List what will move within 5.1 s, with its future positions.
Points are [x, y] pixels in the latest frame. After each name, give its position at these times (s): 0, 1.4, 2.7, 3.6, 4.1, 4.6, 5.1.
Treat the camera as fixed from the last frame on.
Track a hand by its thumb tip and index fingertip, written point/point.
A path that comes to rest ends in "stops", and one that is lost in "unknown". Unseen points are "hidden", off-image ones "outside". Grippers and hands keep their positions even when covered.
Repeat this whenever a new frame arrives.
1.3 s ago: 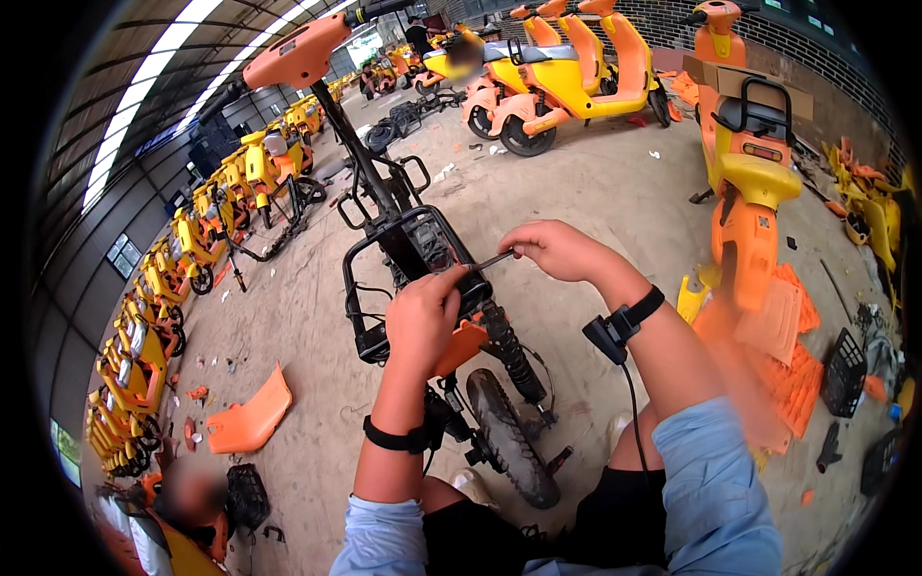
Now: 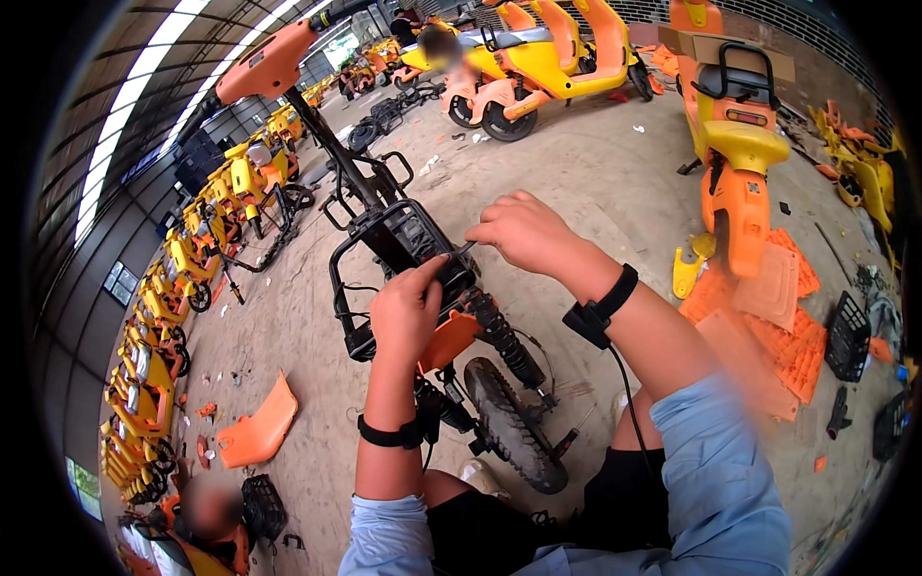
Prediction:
metal ring wrench: [471, 245] hidden [481, 256] [482, 250] [529, 250] [506, 252] [529, 246]
left hand: [433, 281]/[442, 258] [410, 250]/[418, 236] [420, 254]/[423, 253] [423, 265]/[419, 262] [416, 259]/[421, 255] stops
right hand: [494, 236]/[473, 241] [489, 296]/[493, 288] [480, 260]/[478, 253] [490, 256]/[478, 244] [524, 252]/[524, 251] [502, 254]/[500, 250] [529, 236]/[525, 245]

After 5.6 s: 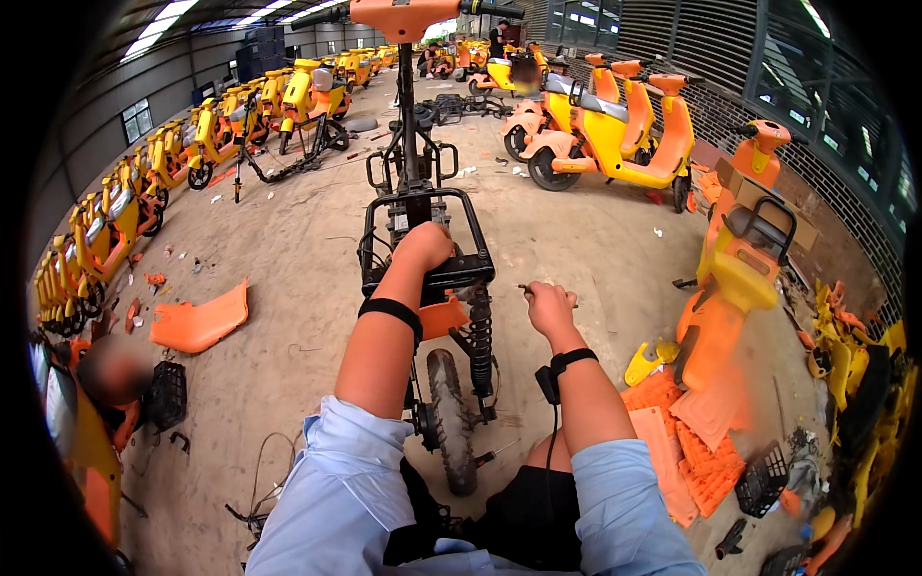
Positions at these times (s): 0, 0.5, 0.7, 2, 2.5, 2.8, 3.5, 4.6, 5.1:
metal ring wrench: [545, 295] [548, 266] [548, 264] [523, 253] [494, 252] [498, 254] [499, 255] stops
right hand: [532, 294]/[530, 296] [550, 240]/[543, 245] [544, 242]/[537, 246] [511, 251]/[510, 240] [496, 256]/[488, 247] [504, 257]/[490, 245] [510, 274]/[499, 245] [523, 264]/[499, 246] [498, 277]/[505, 253]

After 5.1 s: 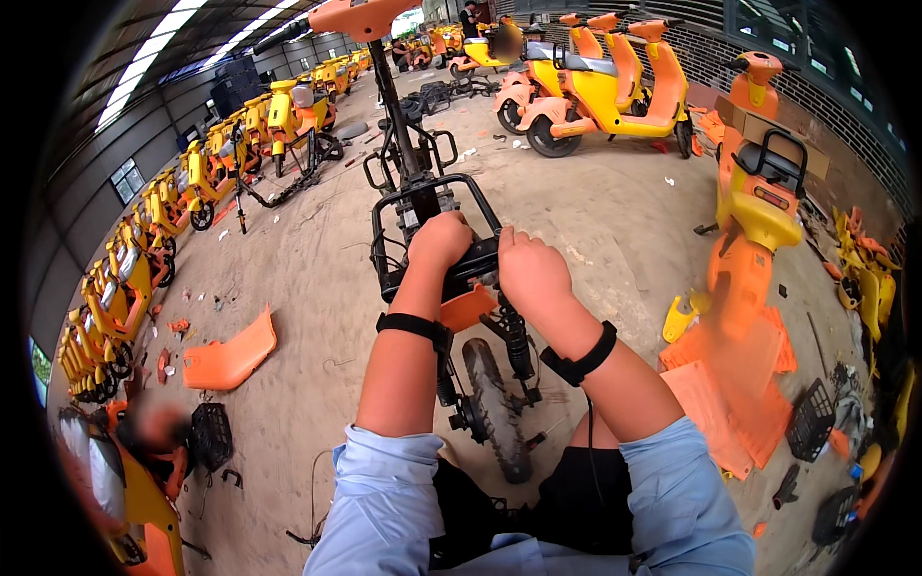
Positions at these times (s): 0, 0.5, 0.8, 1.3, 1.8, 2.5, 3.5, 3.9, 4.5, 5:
right hand: [510, 260]/[513, 234] [536, 238]/[510, 221] [525, 234]/[495, 226] [533, 236]/[502, 228] [535, 230]/[499, 229] [529, 232]/[498, 229] [530, 248]/[509, 229] [528, 271]/[526, 249] [529, 253]/[511, 223] [551, 245]/[517, 232]

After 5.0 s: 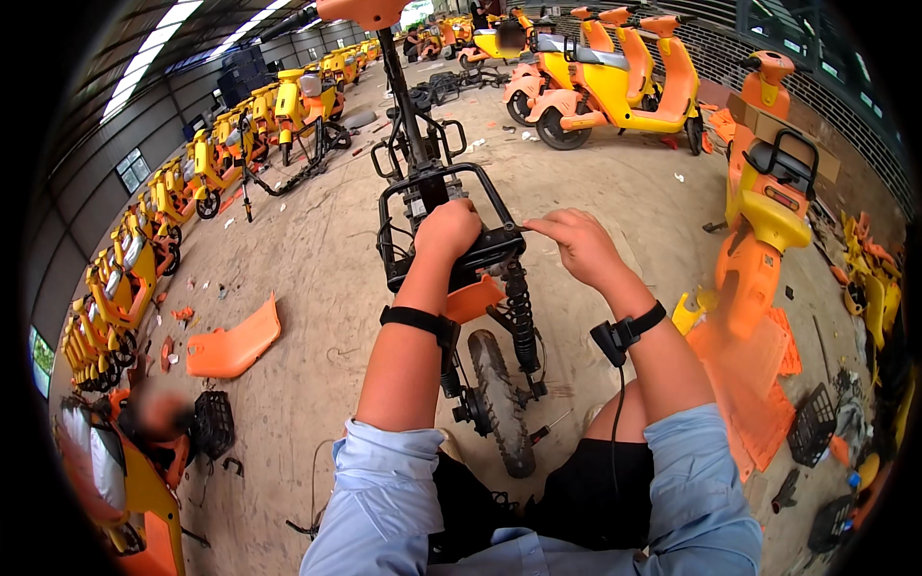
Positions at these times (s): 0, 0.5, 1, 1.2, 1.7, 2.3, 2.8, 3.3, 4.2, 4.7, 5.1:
metal ring wrench: [530, 228] [529, 224] [527, 224] [530, 223] [529, 233] [524, 204] [531, 224] [526, 234] [530, 229] stops
right hand: [561, 235]/[527, 222] [556, 232]/[522, 218] [556, 232]/[520, 218] [559, 233]/[523, 219] [554, 258]/[527, 228] [554, 222]/[526, 201] [556, 228]/[524, 219] [550, 255]/[524, 230] [557, 231]/[525, 225] stops

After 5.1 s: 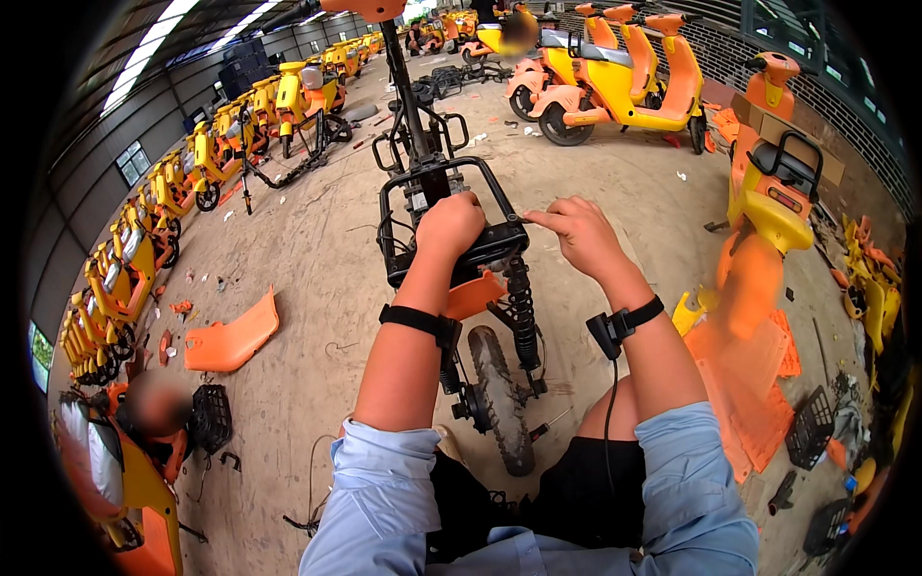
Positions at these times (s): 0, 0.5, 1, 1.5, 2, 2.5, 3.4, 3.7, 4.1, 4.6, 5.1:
right hand: [559, 224]/[527, 216] [559, 251]/[530, 224] [557, 236]/[535, 207] [563, 231]/[533, 219] [561, 230]/[531, 218] [561, 227]/[531, 215] [556, 230]/[529, 217] [555, 231]/[527, 220] [557, 240]/[529, 223] [537, 259]/[528, 232] [527, 247]/[524, 222]

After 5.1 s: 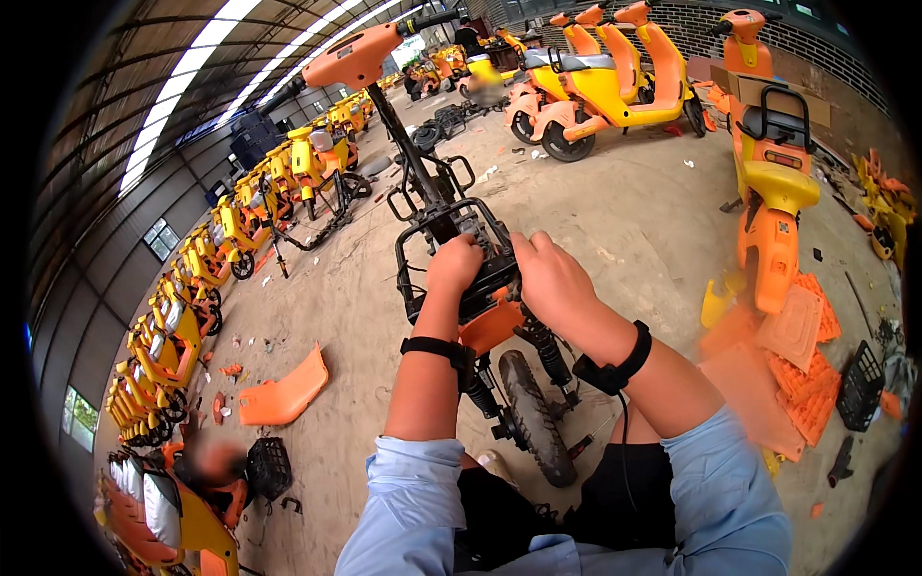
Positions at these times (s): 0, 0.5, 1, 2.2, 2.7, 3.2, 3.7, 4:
right hand: [525, 270]/[518, 248] [558, 248]/[528, 243] [558, 239]/[529, 238] [511, 281]/[516, 264] [532, 252]/[520, 239] [555, 247]/[528, 242] [557, 242]/[533, 240] [558, 255]/[528, 247]

